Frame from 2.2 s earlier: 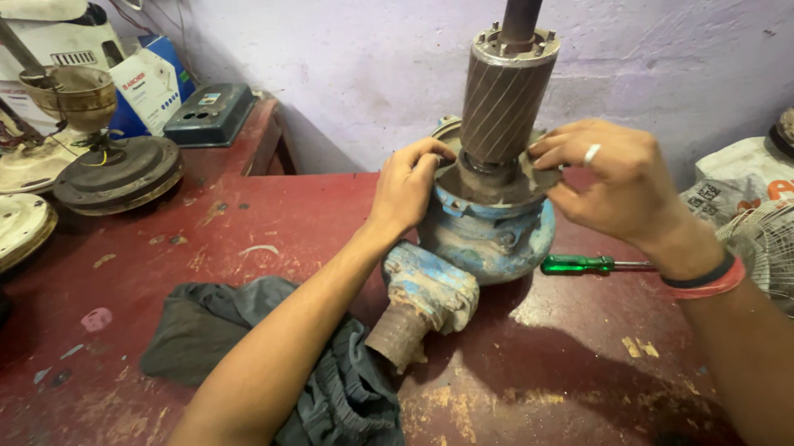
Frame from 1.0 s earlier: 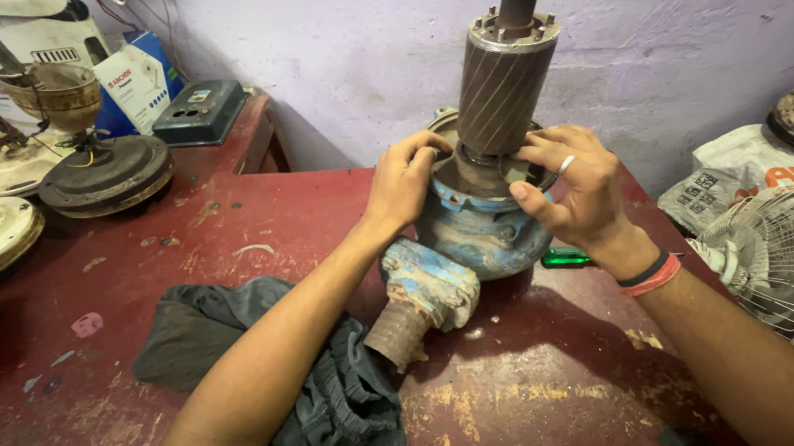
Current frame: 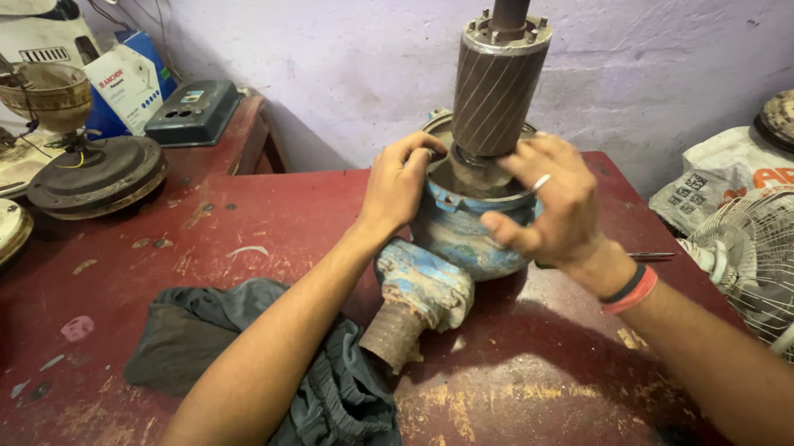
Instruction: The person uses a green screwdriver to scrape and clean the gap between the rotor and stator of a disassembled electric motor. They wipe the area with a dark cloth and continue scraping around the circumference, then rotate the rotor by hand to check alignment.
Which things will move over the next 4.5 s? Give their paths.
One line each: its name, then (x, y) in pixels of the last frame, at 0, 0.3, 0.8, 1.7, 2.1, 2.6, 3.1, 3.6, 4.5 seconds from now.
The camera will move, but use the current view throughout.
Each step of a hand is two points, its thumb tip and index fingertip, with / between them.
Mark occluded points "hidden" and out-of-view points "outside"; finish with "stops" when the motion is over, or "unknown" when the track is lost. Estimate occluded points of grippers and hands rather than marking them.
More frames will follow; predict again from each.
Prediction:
left hand: (421, 151)/(439, 151) (421, 152)/(438, 152) (469, 202)/(480, 188) (482, 196)/(471, 156) (469, 151)/(462, 140) (447, 153)/(435, 132) (422, 142)/(433, 130) (421, 144)/(434, 130) (424, 141)/(443, 127)
right hand: (484, 221)/(499, 158) (464, 228)/(495, 158) (466, 249)/(496, 165) (510, 262)/(492, 163) (514, 256)/(484, 172) (501, 247)/(479, 170) (512, 248)/(484, 185) (500, 238)/(483, 176) (514, 253)/(490, 197)

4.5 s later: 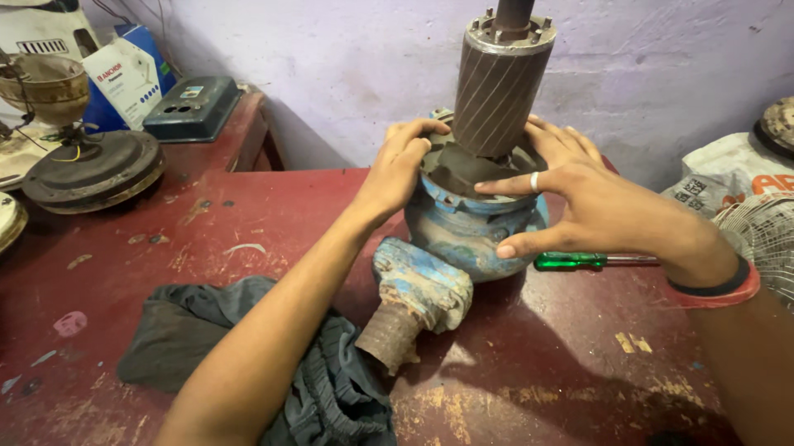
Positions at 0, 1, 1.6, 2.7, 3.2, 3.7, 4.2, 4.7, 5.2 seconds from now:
grey-brown piece of sandpaper: (471, 170) (483, 189) (484, 184) (482, 172) (499, 182) (494, 179) (472, 179) (471, 181) (480, 179)
left hand: (425, 144)/(445, 130) (463, 241)/(455, 158) (481, 262)/(464, 144) (452, 277)/(451, 196) (456, 199)/(464, 177) (427, 156)/(422, 122) (429, 157)/(425, 123) (423, 158)/(424, 120) (418, 158)/(422, 127)
right hand: (514, 258)/(490, 201) (489, 255)/(472, 175) (479, 256)/(473, 174) (505, 228)/(496, 173) (534, 155)/(525, 142) (533, 163)/(524, 155) (460, 238)/(492, 169) (451, 249)/(488, 167) (458, 225)/(491, 174)

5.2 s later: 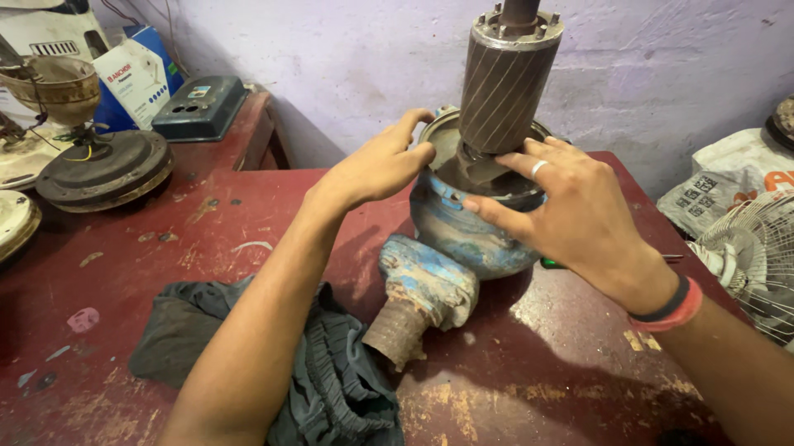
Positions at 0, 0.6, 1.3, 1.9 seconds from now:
right hand: (467, 217)/(500, 166) (477, 219)/(509, 170) (484, 213)/(511, 160) (494, 223)/(513, 164)

